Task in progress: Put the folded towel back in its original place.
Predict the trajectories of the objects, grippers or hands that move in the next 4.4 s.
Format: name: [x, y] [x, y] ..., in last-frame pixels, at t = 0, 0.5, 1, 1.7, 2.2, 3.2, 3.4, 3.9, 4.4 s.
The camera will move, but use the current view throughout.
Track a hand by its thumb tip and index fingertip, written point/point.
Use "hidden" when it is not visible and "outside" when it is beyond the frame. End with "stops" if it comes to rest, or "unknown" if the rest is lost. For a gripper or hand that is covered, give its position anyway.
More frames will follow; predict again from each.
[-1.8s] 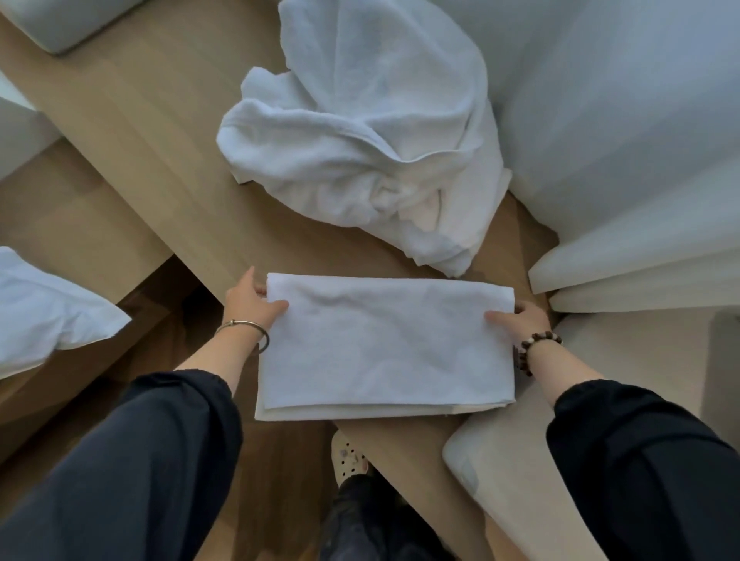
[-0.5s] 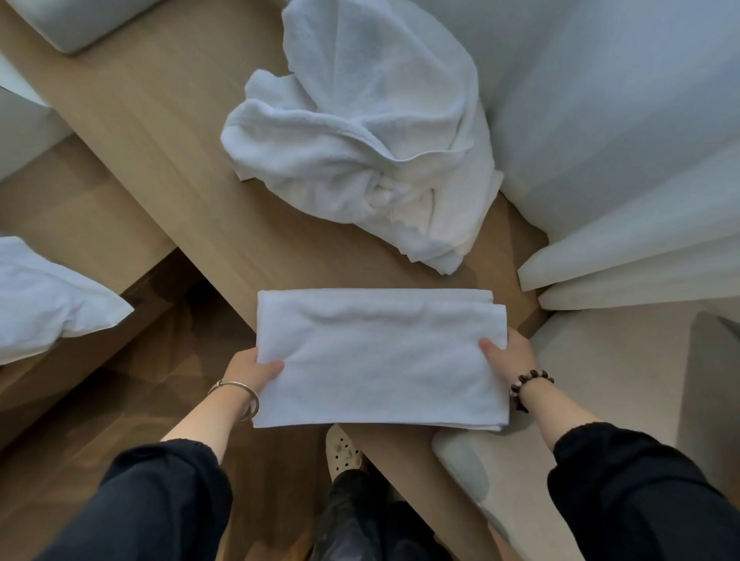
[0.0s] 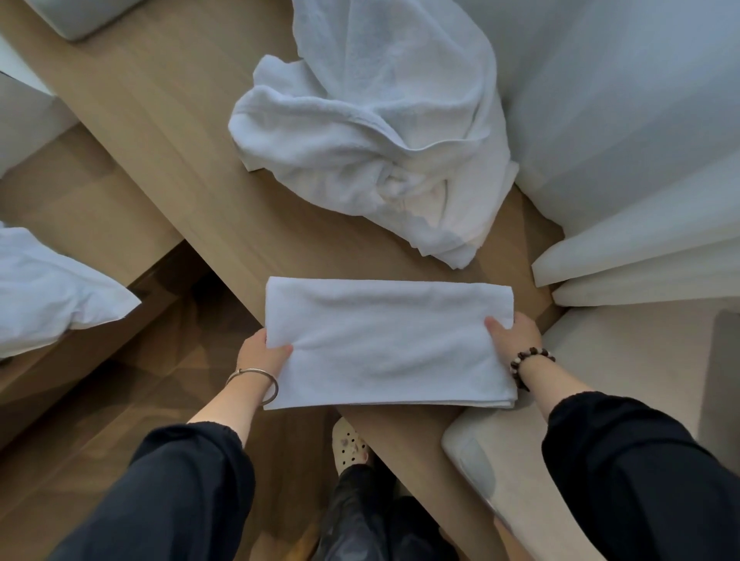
white bathrobe: [382, 127] [382, 127] [382, 127] [382, 127] [382, 127] [387, 143] [389, 145] [381, 103] outside
left hand: [290, 341]/[287, 337] [359, 323]/[365, 284] [341, 313]/[333, 278] [354, 332]/[341, 298] [369, 323]/[358, 280] [346, 157]/[352, 52] [344, 147]/[359, 50] [343, 61]/[364, 7] outside
right hand: [488, 313]/[490, 322] [445, 315]/[454, 274] [453, 312]/[468, 280] [426, 333]/[436, 297] [437, 325]/[454, 285] [390, 138]/[455, 72] [405, 123]/[451, 78] [409, 39]/[404, 22] outside

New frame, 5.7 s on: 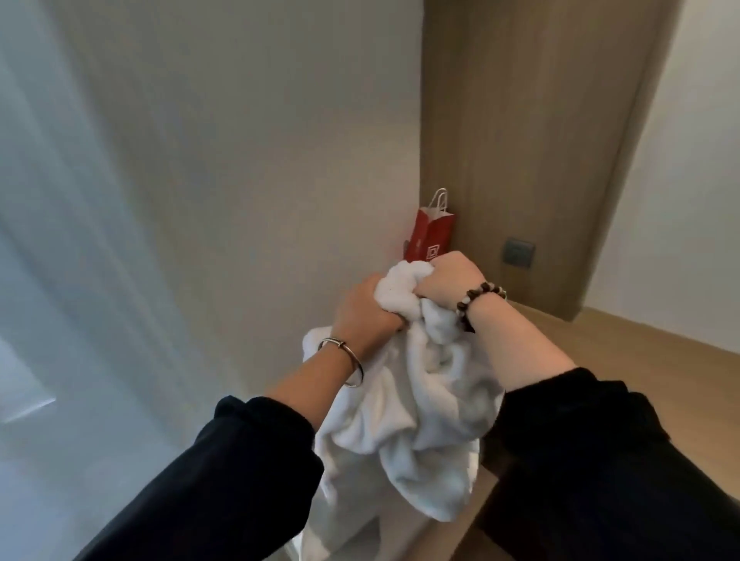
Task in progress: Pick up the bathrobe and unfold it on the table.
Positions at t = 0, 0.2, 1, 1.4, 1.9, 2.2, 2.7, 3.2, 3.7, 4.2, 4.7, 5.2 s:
white bathrobe: [405, 387] [517, 382] [698, 387] [695, 405] outside outside [736, 402] [734, 393] outside outside outside outside
left hand: [403, 313]/[398, 306] [527, 292]/[519, 283] [704, 323]/[702, 298] [701, 393]/[693, 352] outside outside [724, 432]/[705, 384] [701, 403]/[705, 393] [705, 426]/[692, 394] [695, 459]/[660, 399] [657, 431]/[667, 404] [651, 420]/[678, 403]
right hand: [417, 281]/[426, 288] [540, 256]/[557, 265] outside [705, 391]/[735, 367] outside outside outside outside outside outside outside outside

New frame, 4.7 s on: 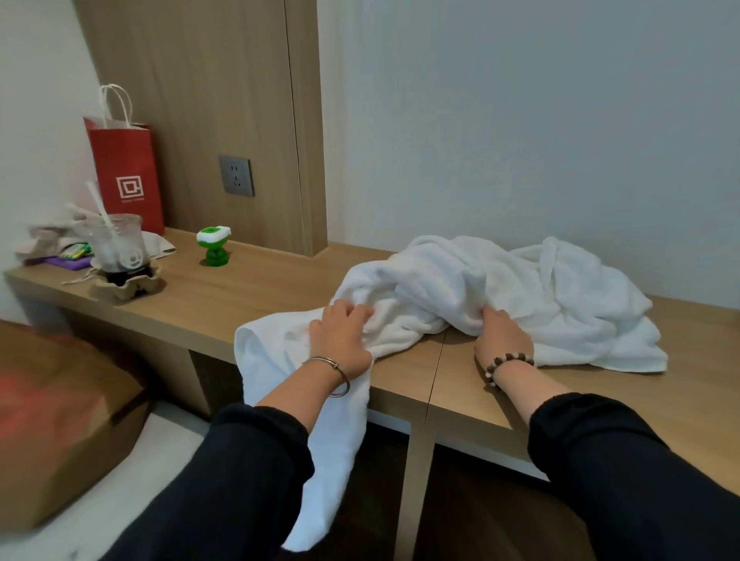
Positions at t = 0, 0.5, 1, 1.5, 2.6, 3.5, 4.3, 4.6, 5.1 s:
white bathrobe: [434, 295] [435, 295] [471, 302] [474, 325] [479, 323] [434, 296] [429, 275] [441, 272] [472, 287]
left hand: [357, 346]/[367, 311] [341, 330]/[356, 297] [431, 316]/[434, 315] [453, 331]/[434, 329] [375, 311]/[379, 305] [321, 247]/[324, 247] [387, 308]/[385, 279] [369, 327]/[385, 290] [348, 321]/[353, 302]
right hand: [490, 328]/[482, 314] [576, 292]/[562, 312] [586, 282]/[577, 299] [488, 373]/[522, 320] [604, 371]/[593, 373] [539, 246]/[533, 253] [411, 322]/[419, 310] [507, 316]/[501, 320] [500, 321]/[496, 314]

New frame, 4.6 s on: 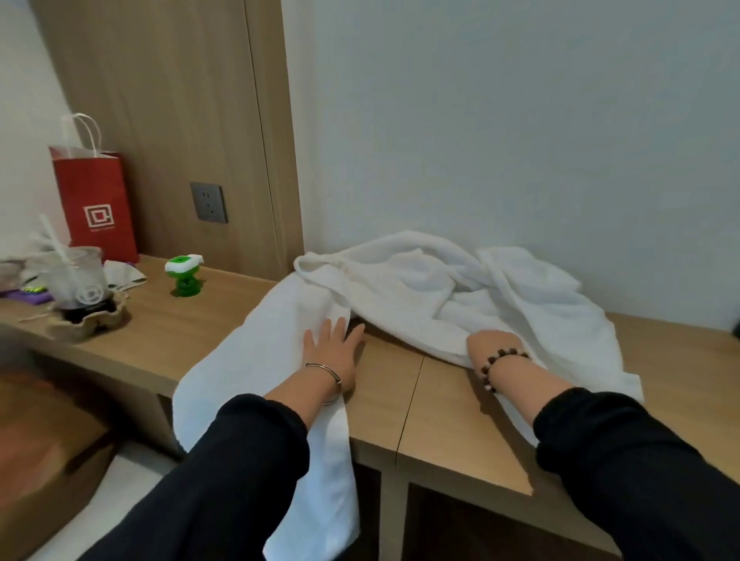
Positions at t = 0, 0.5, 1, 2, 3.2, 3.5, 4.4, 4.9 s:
white bathrobe: [416, 301] [447, 317] [435, 329] [379, 355] [380, 314] [402, 312] [401, 360] [369, 364]
left hand: [342, 361]/[359, 320] [317, 357]/[323, 335] [237, 328]/[231, 323] [259, 365]/[243, 341] [327, 334]/[318, 322] [341, 387]/[343, 348] [291, 341]/[297, 338] [291, 346]/[289, 335]
right hand: [485, 347]/[480, 350] [477, 353]/[473, 344] [509, 369]/[503, 373] [327, 350]/[351, 366] [401, 290]/[395, 269] [423, 340]/[419, 322] [390, 325]/[388, 306] [348, 280]/[347, 298]

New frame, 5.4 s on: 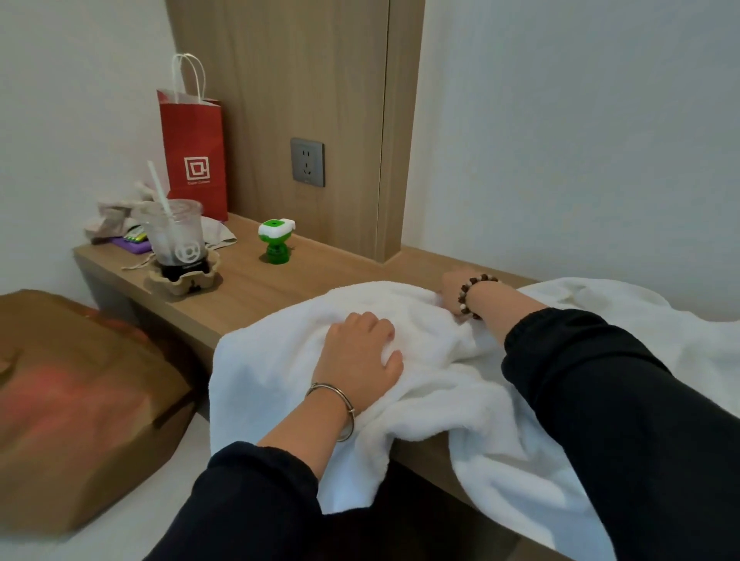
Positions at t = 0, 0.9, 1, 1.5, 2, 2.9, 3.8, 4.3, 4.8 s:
white bathrobe: [451, 387] [444, 383] [448, 384] [453, 378] [448, 373] [463, 377] [455, 367] [451, 358] [530, 398]
left hand: [395, 348]/[389, 334] [383, 335]/[363, 282] [385, 336]/[368, 281] [417, 345]/[411, 300] [402, 329]/[398, 309] [395, 320]/[383, 283] [394, 326]/[391, 353] [397, 331]/[401, 304] [476, 286]/[441, 241]
right hand: [451, 309]/[448, 302] [397, 330]/[407, 336] [405, 323]/[421, 327] [496, 276]/[500, 277] [411, 294]/[432, 312] [472, 296]/[479, 299] [445, 275]/[429, 259] [459, 210]/[461, 231] [497, 272]/[484, 274]

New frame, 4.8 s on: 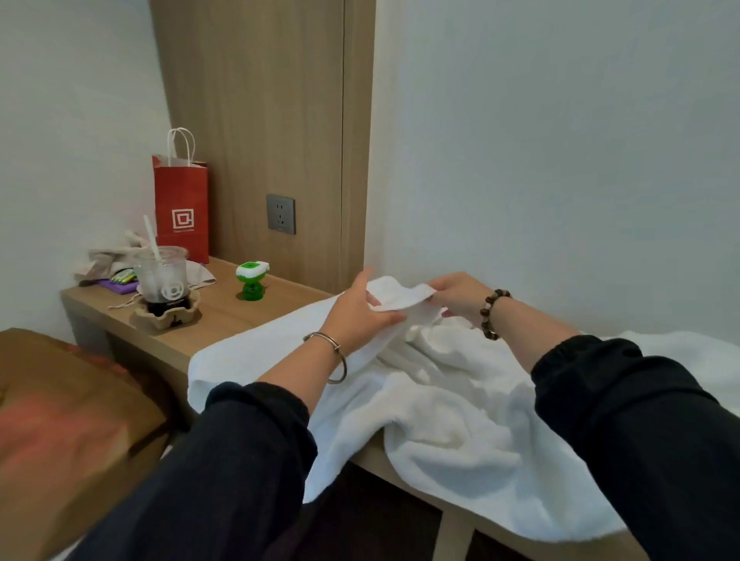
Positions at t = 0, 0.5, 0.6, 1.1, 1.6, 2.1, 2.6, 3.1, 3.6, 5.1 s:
white bathrobe: [451, 399] [521, 407] [535, 404] [562, 434] [565, 435] [555, 445] [541, 441] [523, 433] stops
left hand: [404, 311]/[380, 277] [445, 279]/[440, 302] [467, 246]/[475, 266] [537, 328]/[542, 331] [537, 379]/[544, 391] [519, 369]/[521, 386] [509, 383]/[516, 399] [503, 389]/[508, 397] [512, 398]/[516, 402] [515, 405]/[522, 407]
right hand: [424, 301]/[415, 303] [554, 423]/[557, 417] [506, 417]/[508, 419] [638, 385]/[631, 378] [683, 318]/[676, 329] [596, 412]/[575, 373] [585, 414]/[579, 398] [551, 380]/[549, 396] [542, 390]/[544, 399] [533, 401]/[526, 395]

